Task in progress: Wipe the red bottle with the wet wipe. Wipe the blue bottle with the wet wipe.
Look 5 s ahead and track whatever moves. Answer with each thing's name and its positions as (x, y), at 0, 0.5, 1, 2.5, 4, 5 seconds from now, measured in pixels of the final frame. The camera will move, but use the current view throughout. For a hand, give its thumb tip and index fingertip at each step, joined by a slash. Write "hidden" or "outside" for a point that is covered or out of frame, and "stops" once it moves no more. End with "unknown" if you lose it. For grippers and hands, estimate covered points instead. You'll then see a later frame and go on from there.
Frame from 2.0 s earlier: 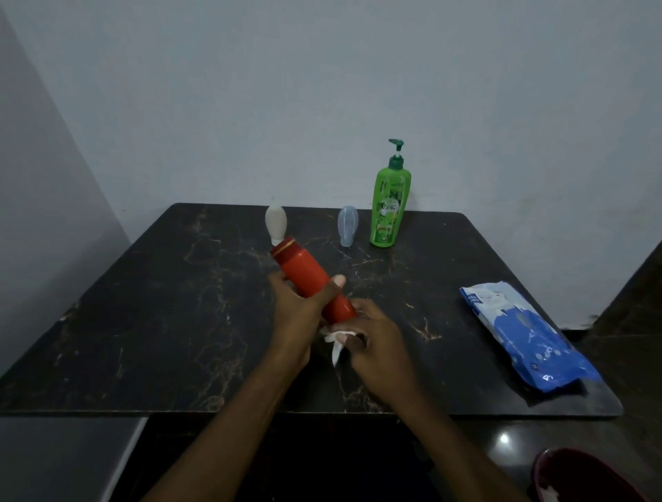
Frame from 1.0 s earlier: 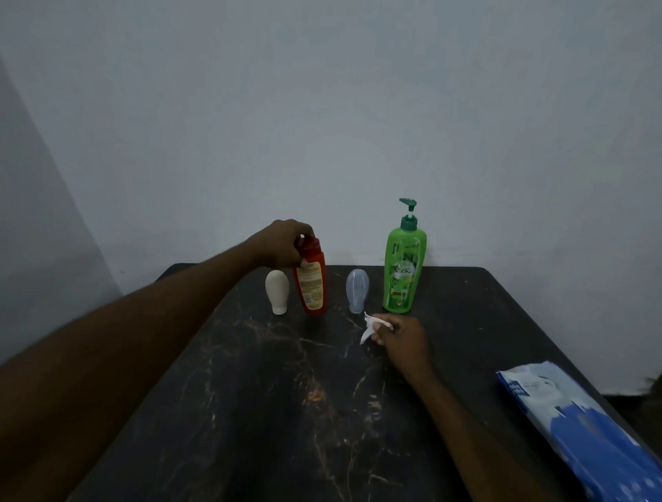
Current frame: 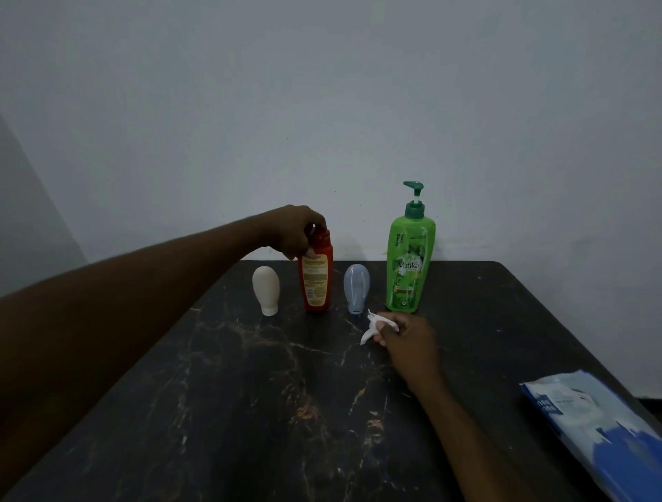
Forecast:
small blue bottle: (356, 288) (356, 288) (358, 294) (392, 414) (385, 458) (391, 458)
white wet wipe: (375, 325) (375, 325) (375, 325) (394, 455) (423, 476) outside
left hand: (309, 251)/(320, 229) (316, 256)/(323, 227) (359, 276)/(368, 258) (375, 466)/(382, 403) (371, 500)/(364, 453) outside/(361, 477)
right hand: (381, 322)/(373, 316) (380, 322)/(373, 316) (381, 322)/(373, 319) (410, 455)/(394, 441) (420, 473)/(418, 460) outside/(383, 482)

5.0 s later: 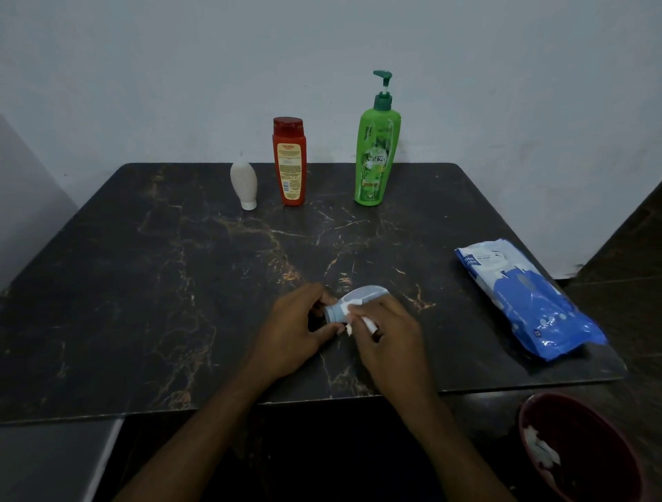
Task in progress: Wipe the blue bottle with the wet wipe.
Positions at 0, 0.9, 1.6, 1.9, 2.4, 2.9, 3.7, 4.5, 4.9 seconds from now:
small blue bottle: (356, 300) (359, 307) (360, 307) (360, 301) (343, 316) (337, 318) (347, 313) (362, 309) (355, 308)
white wet wipe: (359, 316) (396, 302) (396, 303) (346, 314) (356, 311) (344, 320) (361, 307) (397, 316) (384, 313)
right hand: (355, 316)/(350, 305) (401, 305)/(401, 296) (400, 302)/(400, 291) (352, 319)/(342, 303) (354, 304)/(348, 304) (348, 312)/(341, 304) (368, 308)/(360, 300) (396, 313)/(387, 308) (384, 309)/(381, 302)

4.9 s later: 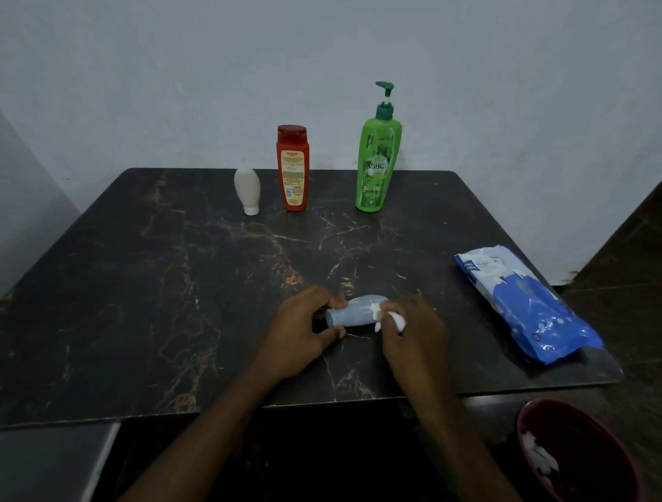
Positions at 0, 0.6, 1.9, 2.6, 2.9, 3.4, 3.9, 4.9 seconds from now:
small blue bottle: (358, 312) (360, 313) (355, 313) (349, 318) (355, 313) (348, 312) (342, 318) (359, 310)
white wet wipe: (387, 317) (395, 311) (379, 312) (367, 308) (382, 304) (363, 308) (351, 312) (392, 304)
right hand: (387, 313)/(383, 307) (397, 305)/(394, 300) (376, 312)/(371, 301) (370, 311)/(360, 296) (383, 300)/(374, 285) (376, 297)/(363, 281) (360, 316)/(346, 298) (391, 291)/(380, 289)

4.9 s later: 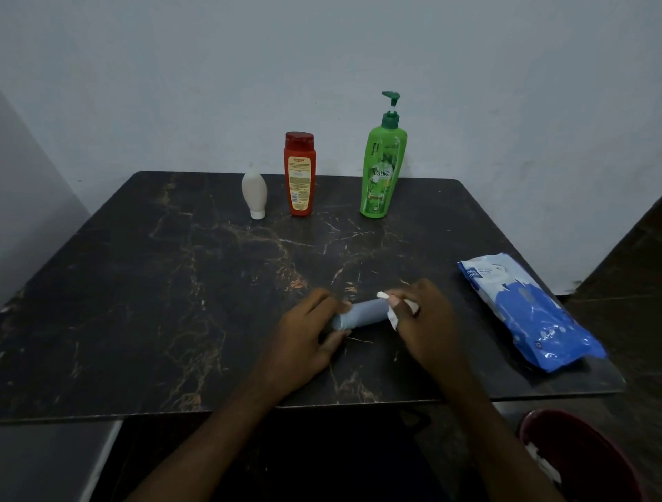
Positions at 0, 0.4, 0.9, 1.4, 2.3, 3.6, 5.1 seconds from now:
small blue bottle: (363, 314) (357, 295) (355, 289) (355, 289) (355, 308) (343, 316) (349, 325)
white wet wipe: (395, 308) (382, 302) (377, 297) (352, 318) (367, 294) (382, 335) (367, 312)
left hand: (345, 330)/(344, 311) (345, 321)/(332, 302) (343, 321)/(329, 302) (345, 317)/(328, 303) (339, 322)/(336, 302) (351, 325)/(348, 289) (350, 336)/(347, 323)
right hand: (394, 296)/(384, 294) (390, 293)/(385, 289) (383, 294)/(381, 287) (357, 309)/(354, 306) (380, 311)/(364, 299) (378, 319)/(375, 316) (369, 310)/(368, 296)

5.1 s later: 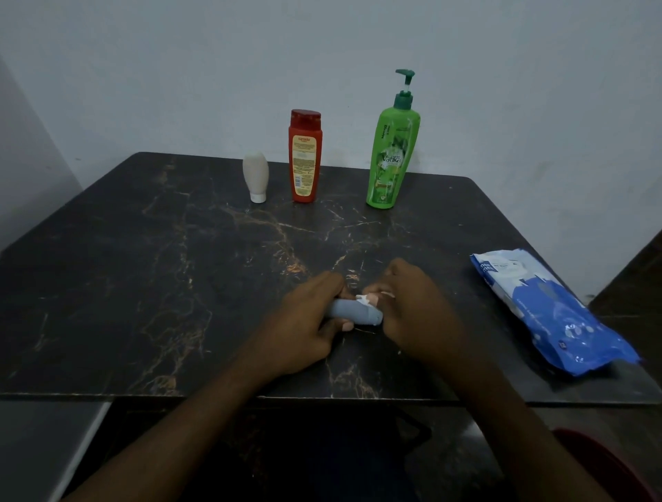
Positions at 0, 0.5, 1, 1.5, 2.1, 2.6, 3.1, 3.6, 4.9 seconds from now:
small blue bottle: (350, 311) (355, 316) (360, 300) (356, 302) (346, 283) (342, 284) (342, 288) stops
white wet wipe: (369, 299) (376, 299) (392, 310) (391, 290) (405, 280) (386, 286) (385, 279) (392, 298) (384, 289)
left hand: (349, 323)/(347, 308) (347, 326)/(348, 317) (355, 316)/(354, 304) (359, 317)/(348, 306) (348, 298)/(354, 275) (341, 294)/(348, 273) (340, 297)/(351, 278) stops
right hand: (372, 297)/(371, 282) (375, 294)/(366, 297) (396, 309)/(382, 298) (391, 295)/(391, 273) (414, 283)/(411, 261) (375, 283)/(379, 272) (374, 281)/(377, 272) (375, 294)/(382, 273) (373, 288)/(379, 283)

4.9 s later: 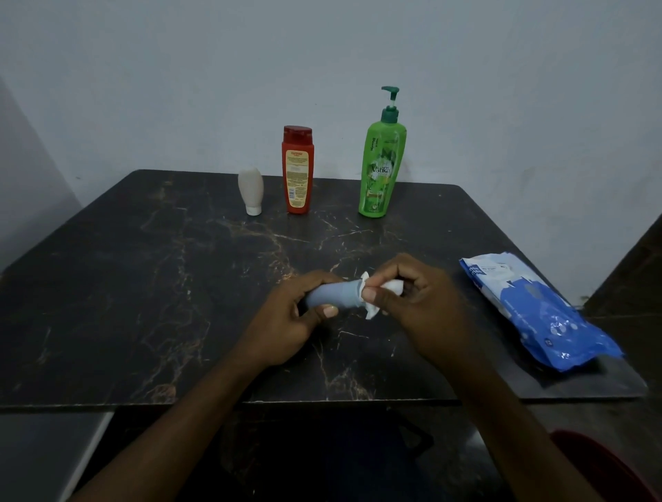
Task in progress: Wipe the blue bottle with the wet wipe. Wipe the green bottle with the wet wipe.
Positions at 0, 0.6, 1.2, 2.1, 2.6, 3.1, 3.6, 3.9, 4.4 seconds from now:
small blue bottle: (334, 296) (326, 270) (345, 176) (343, 188) stops
green pump bottle: (383, 165) (383, 165) (383, 165) (383, 165) (383, 165) (384, 164) (381, 165) (370, 179) (353, 263)
white wet wipe: (374, 293) (379, 270) (384, 226) (385, 225) (384, 225) (389, 222) (404, 214) (419, 210) (427, 297)
left hand: (335, 306)/(343, 284) (317, 275)/(316, 249) (336, 167)/(342, 151) (336, 176)/(342, 169) (338, 179)/(342, 164) (398, 135)/(369, 109) (398, 144)/(381, 135) (367, 147)/(350, 143) (318, 236)/(301, 232)
right hand: (365, 293)/(370, 288) (382, 273)/(379, 260) (383, 228)/(379, 221) (386, 225)/(384, 215) (386, 224)/(383, 215) (389, 222)/(388, 213) (405, 215)/(405, 206) (420, 215)/(427, 203) (427, 297)/(429, 280)

